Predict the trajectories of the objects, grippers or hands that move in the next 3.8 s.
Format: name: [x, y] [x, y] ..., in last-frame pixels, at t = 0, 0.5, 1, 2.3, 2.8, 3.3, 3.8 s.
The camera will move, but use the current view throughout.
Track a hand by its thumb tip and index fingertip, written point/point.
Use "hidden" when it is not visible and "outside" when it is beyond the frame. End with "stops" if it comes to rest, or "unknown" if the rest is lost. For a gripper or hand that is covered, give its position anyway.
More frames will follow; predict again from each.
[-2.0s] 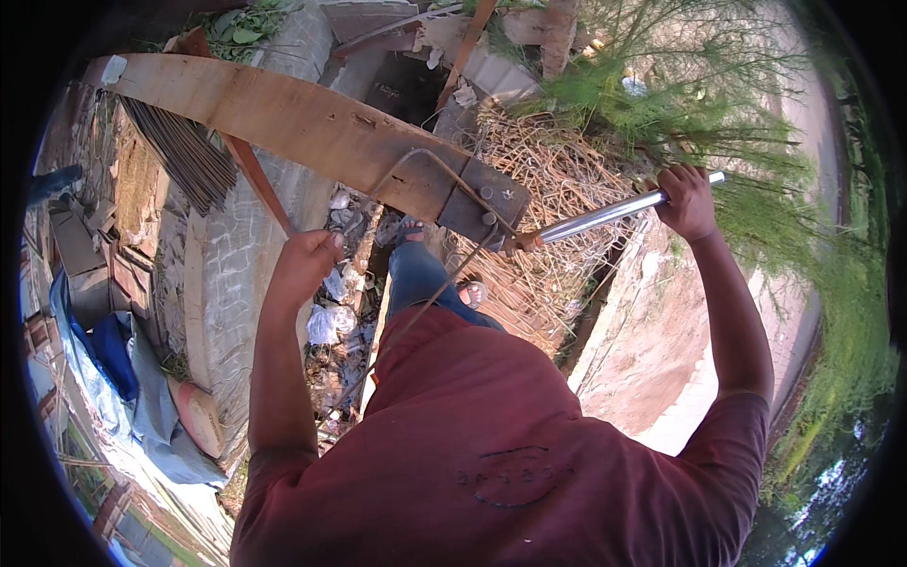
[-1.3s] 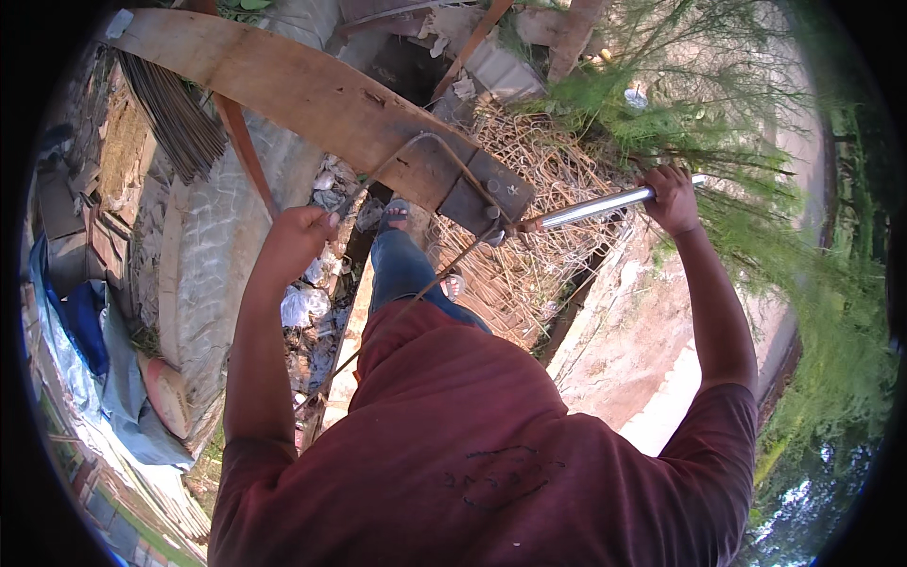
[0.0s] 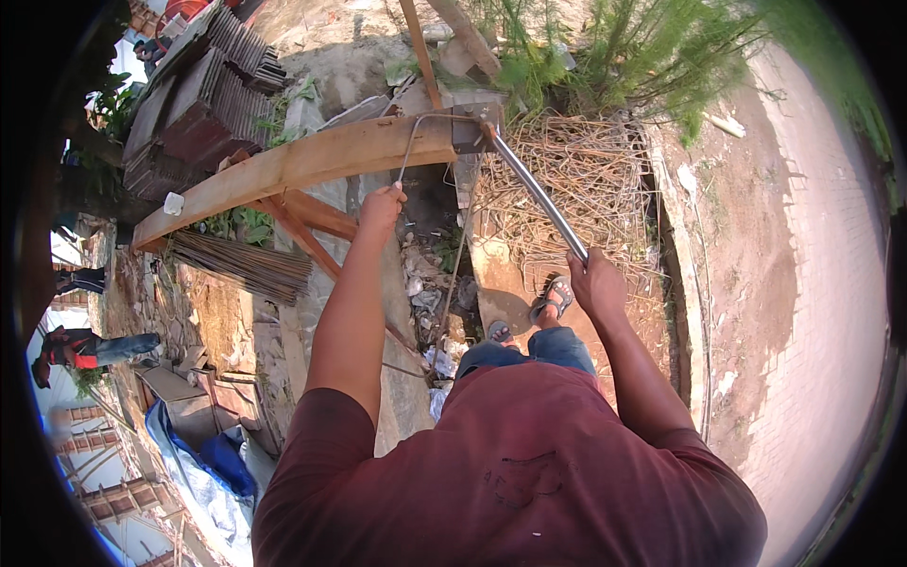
chrome-handled rebar bending wrench: [541, 197] [661, 177] hidden [327, 162] [306, 149] [316, 137] [314, 144]
thin steel rebar rod: [475, 170] [473, 162] [486, 310] hidden hidden hidden hidden
left hand: [398, 185]/[402, 204] [435, 223]/[432, 239] [477, 312]/[470, 315] [425, 344]/[420, 346] [320, 299]/[324, 302] [298, 303]/[299, 309] [304, 303]/[305, 306]
right hand: [571, 255]/[591, 266] [651, 254]/[658, 265] [635, 478]/[634, 485] [387, 150]/[390, 137] [334, 145]/[337, 135] stops

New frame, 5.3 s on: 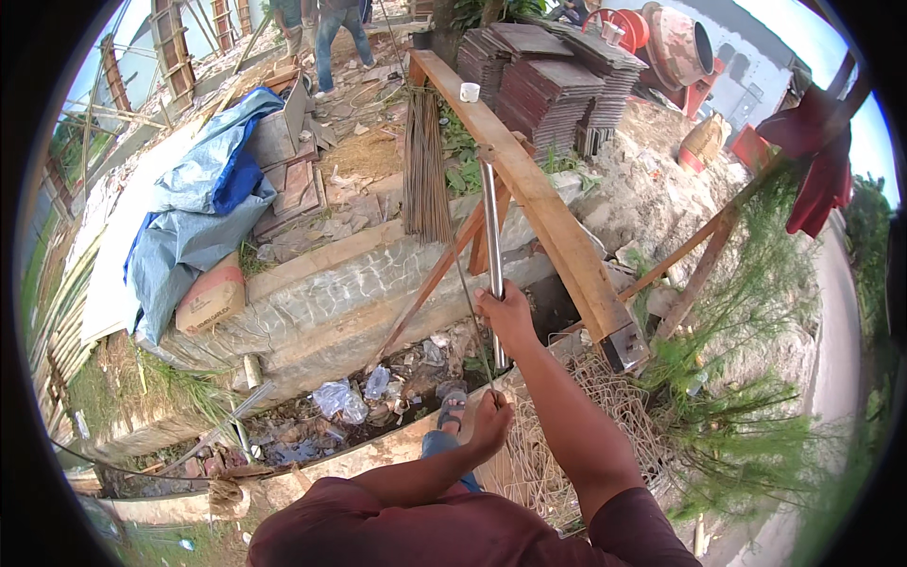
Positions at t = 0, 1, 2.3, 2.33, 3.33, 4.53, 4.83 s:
chrome-handled rebar bending wrench: [495, 258] [694, 488] [675, 448] [675, 447] [666, 403] [661, 361] [672, 362]
thin steel rebar rod: [469, 305] [638, 369] [606, 352] [606, 353] [608, 370] [633, 371] [626, 362]
left hand: [510, 403]/[503, 405] [561, 382]/[562, 357] [590, 287]/[578, 262] [590, 287]/[578, 261] [590, 283]/[580, 257] [610, 427]/[607, 419] [645, 554]/[646, 557]
right hand: [480, 294]/[489, 297] [662, 514]/[665, 521] [661, 470]/[662, 478] [660, 471]/[662, 479] [690, 410]/[696, 408] [695, 373]/[698, 373] [700, 372]/[701, 369]

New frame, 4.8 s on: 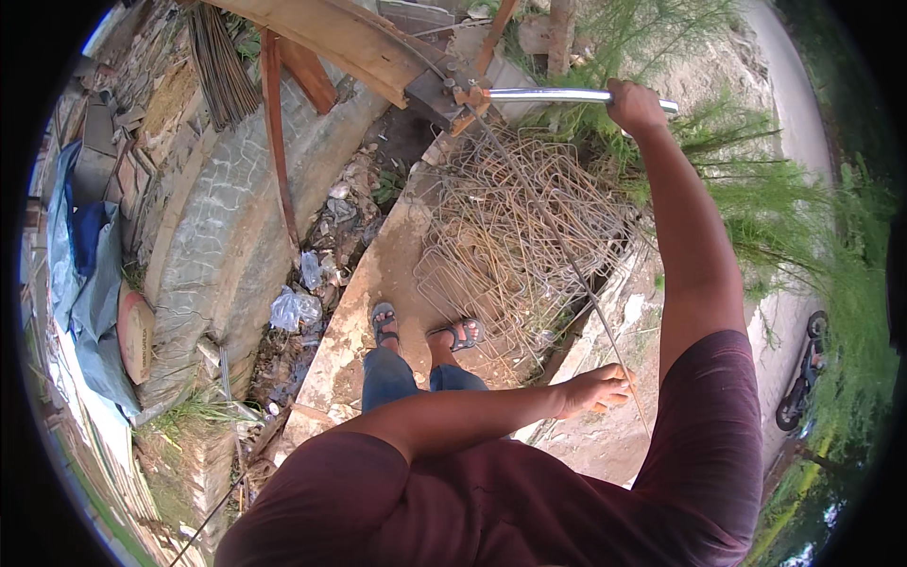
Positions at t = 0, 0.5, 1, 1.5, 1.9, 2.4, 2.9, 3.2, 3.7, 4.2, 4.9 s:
chrome-handled rebar bending wrench: [564, 95] [577, 114] [561, 157] [548, 176] [547, 182] [476, 216] [519, 210] [504, 215] [491, 218] [625, 54] outside
thin steel rebar rod: [475, 113] [468, 125] [443, 150] [451, 108] [456, 104] [450, 113] [451, 103] [444, 95] [450, 100] outside hidden
left hand: [623, 383]/[631, 382] [554, 418]/[550, 437] [324, 390]/[320, 394] [314, 400]/[313, 401] [302, 398]/[302, 402] [209, 297]/[208, 300] [268, 270]/[265, 282] [266, 255]/[265, 264] [264, 242]/[265, 247] [255, 319]/[254, 319] [216, 358]/[228, 379]
right hand: [613, 100]/[615, 95] [619, 129]/[622, 128] [571, 178]/[593, 185] [569, 202]/[585, 210] [589, 217]/[590, 250] [494, 271]/[485, 302] [549, 256]/[543, 291] [524, 261]/[514, 293] [498, 268]/[498, 294] [575, 160]/[580, 163] [605, 40]/[611, 32]

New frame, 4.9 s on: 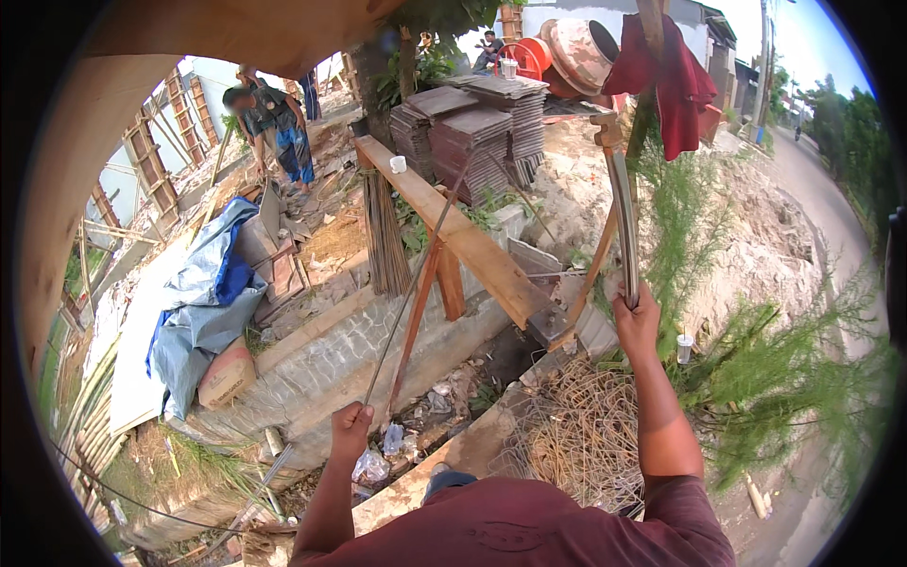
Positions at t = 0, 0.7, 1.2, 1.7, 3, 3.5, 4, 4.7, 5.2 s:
chrome-handled rebar bending wrench: [626, 234] [710, 232] [680, 336] [648, 386] [596, 353] [602, 365] [586, 341] [597, 367] [608, 375]
thin steel rebar rod: [475, 152] [630, 149] [591, 285] [577, 325] [546, 304] [541, 303] [552, 282] [542, 310] [539, 300]
left hand: [372, 408]/[366, 426] [406, 384]/[394, 398] [421, 428]/[412, 436] [450, 402]/[443, 405] [435, 332]/[429, 336] [497, 320]/[489, 326] [511, 296]/[498, 309] [511, 311]/[500, 322] [512, 301]/[500, 307]
right hand: [619, 294]/[623, 289] [683, 259]/[683, 246] [666, 370]/[674, 387] [632, 417]/[638, 421] [583, 372]/[592, 381] [590, 382]/[596, 389] [572, 369]/[575, 371] [581, 391]/[592, 401] [593, 400]/[602, 410]

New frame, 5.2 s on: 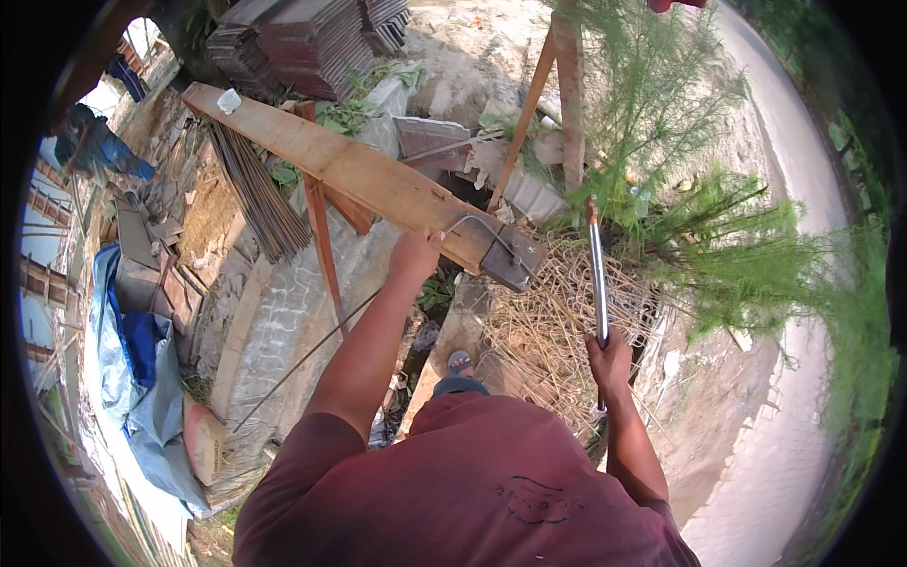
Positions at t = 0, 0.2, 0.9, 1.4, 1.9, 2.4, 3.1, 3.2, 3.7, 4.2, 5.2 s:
chrome-handled rebar bending wrench: [599, 301] [597, 300] [597, 299] [597, 300] [598, 302] [622, 296] [613, 252] [609, 248] [604, 254] [603, 247] [608, 299]
thin steel rebar rod: [478, 220] [476, 218] [478, 216] [477, 218] [479, 219] [480, 221] [479, 222] [478, 221] [476, 221] [479, 220] [507, 282]
left hand: [443, 235]/[429, 246] [440, 233]/[424, 244] [440, 231]/[425, 232] [440, 231]/[427, 232] [442, 233]/[428, 238] [441, 235]/[427, 242] [440, 236]/[428, 241] [440, 237]/[426, 243] [438, 235]/[425, 241] [435, 246]/[416, 239] [478, 478]/[480, 490]
right hand: [590, 338]/[603, 345] [587, 337]/[600, 342] [590, 333]/[601, 337] [588, 331]/[601, 339] [592, 338]/[602, 345] [642, 317]/[652, 316] [635, 248]/[637, 239] [629, 244]/[632, 233] [630, 251]/[632, 243] [639, 249]/[639, 245] [625, 321]/[633, 314]

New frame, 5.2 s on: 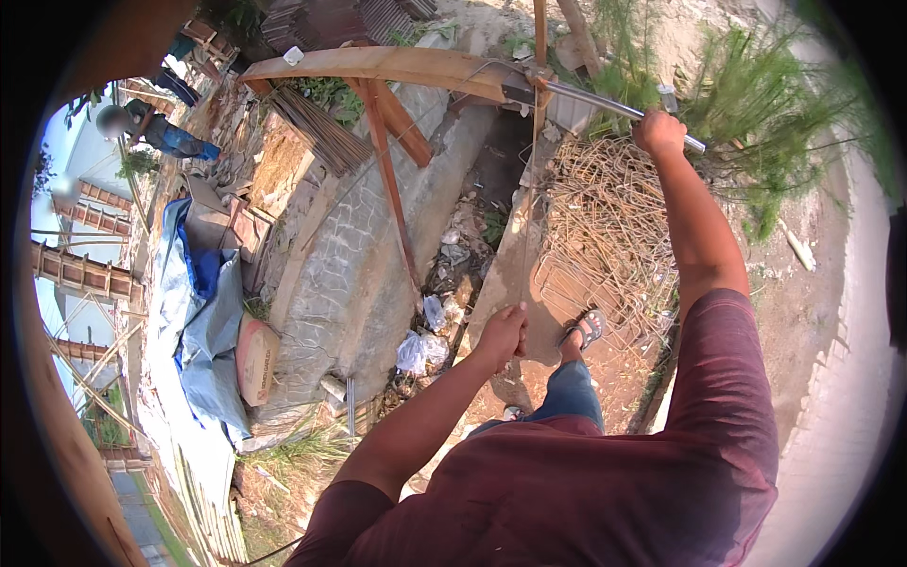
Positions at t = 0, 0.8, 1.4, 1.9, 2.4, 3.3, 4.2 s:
chrome-handled rebar bending wrench: [619, 109] [591, 134] [570, 156] [586, 156] [577, 151] [581, 155] [579, 146]
thin steel rebar rod: [510, 65] [500, 74] [510, 73] [483, 59] [504, 68] stops
left hand: [522, 300]/[525, 322] [401, 275]/[392, 291] [373, 236]/[366, 248] [357, 203]/[348, 202] [357, 201]/[354, 209] [368, 192]/[365, 197] [365, 185]/[361, 193]
right hand: [641, 126]/[649, 124] [625, 163]/[637, 177] [593, 192]/[592, 218] [609, 190]/[610, 215] [599, 182]/[598, 210] [604, 192]/[602, 217] [605, 178]/[605, 203]

